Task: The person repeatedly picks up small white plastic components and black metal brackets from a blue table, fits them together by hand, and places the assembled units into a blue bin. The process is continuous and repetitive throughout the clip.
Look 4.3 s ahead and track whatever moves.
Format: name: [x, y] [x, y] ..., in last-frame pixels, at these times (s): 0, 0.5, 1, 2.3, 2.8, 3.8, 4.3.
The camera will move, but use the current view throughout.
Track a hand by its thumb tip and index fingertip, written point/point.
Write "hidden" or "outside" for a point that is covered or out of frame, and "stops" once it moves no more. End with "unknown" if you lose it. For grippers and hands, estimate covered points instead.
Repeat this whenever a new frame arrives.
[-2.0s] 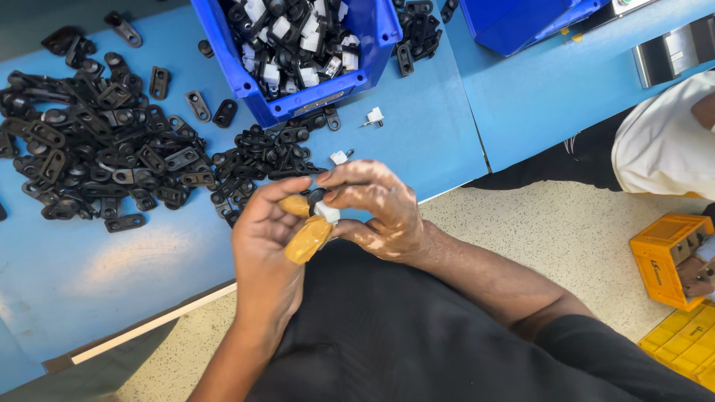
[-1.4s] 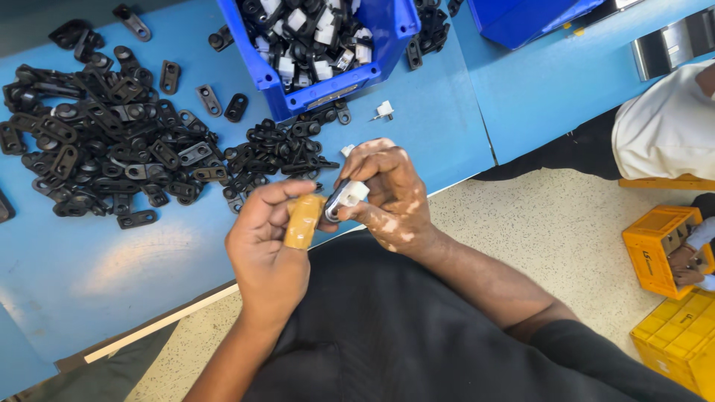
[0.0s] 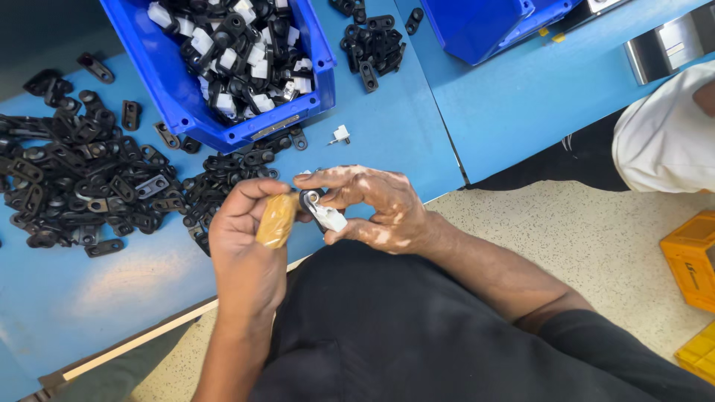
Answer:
black bracket with white plastic component: [324, 213] [315, 236] [316, 225] hidden hidden hidden hidden
small white plastic component: [308, 172] [308, 172] [308, 172] [328, 190] [307, 208] [291, 205] [305, 212]
black metal bracket: hidden hidden hidden [301, 199] [291, 224] [283, 202] [291, 208]
left hand: [293, 207]/[283, 189] [305, 206]/[281, 190] [285, 212]/[273, 198] [284, 230]/[283, 197] [280, 226]/[279, 204] [280, 223]/[265, 195] [282, 231]/[268, 208]
right hand: [325, 242]/[326, 207] [313, 252]/[324, 219] [308, 256]/[330, 214] [325, 207]/[319, 187] [314, 217]/[307, 198] [300, 221]/[295, 193] [305, 227]/[314, 196]

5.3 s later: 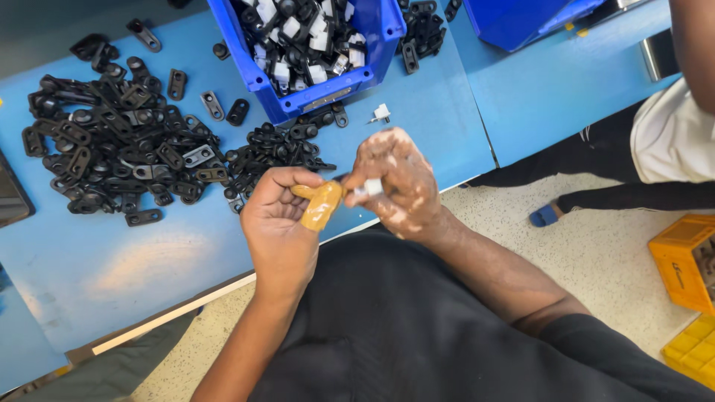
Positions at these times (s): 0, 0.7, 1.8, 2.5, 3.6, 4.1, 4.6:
small white plastic component: [371, 188] [340, 223] hidden hidden hidden hidden hidden
small white plastic component: [381, 112] [381, 112] [375, 126] [342, 169] [338, 179] [325, 196] [330, 201]
black metal bracket: [344, 183] [336, 200] hidden hidden hidden hidden hidden
black metal bracket: hidden hidden hidden [301, 189] [325, 200] [326, 211] [315, 188]
left hand: [333, 198]/[316, 182] [320, 195]/[311, 173] [327, 210]/[321, 197] [290, 206]/[291, 166] [309, 196]/[317, 178] [315, 211]/[302, 187] [318, 203]/[304, 176]
right hand: [343, 202]/[350, 184] [332, 235]/[353, 204] [362, 133]/[373, 112] [336, 175]/[340, 148] [339, 190]/[337, 166] [330, 201]/[320, 180] [320, 211]/[327, 183]

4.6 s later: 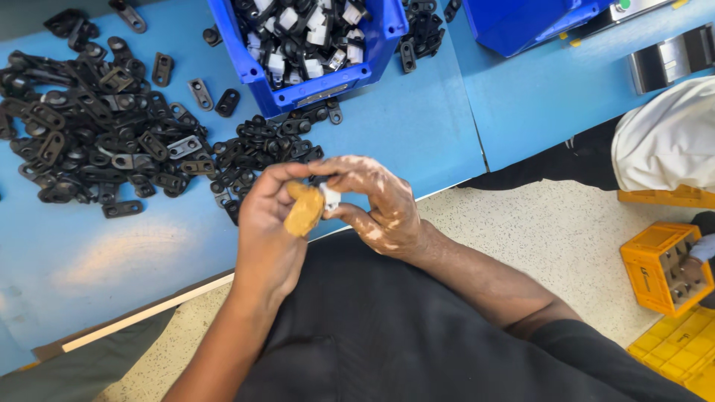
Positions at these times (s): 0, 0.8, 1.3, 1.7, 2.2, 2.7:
small white plastic component: [331, 199] [380, 216] [432, 186] [391, 203] [342, 222] [323, 224]
black metal bracket: [318, 185] [342, 211] [343, 206] [344, 201] [345, 195] [318, 214]
right hand: [322, 210]/[331, 180] [346, 227]/[348, 213] [391, 211]/[391, 185] [395, 242]/[427, 200] [324, 245]/[356, 206] [328, 238]/[325, 193]

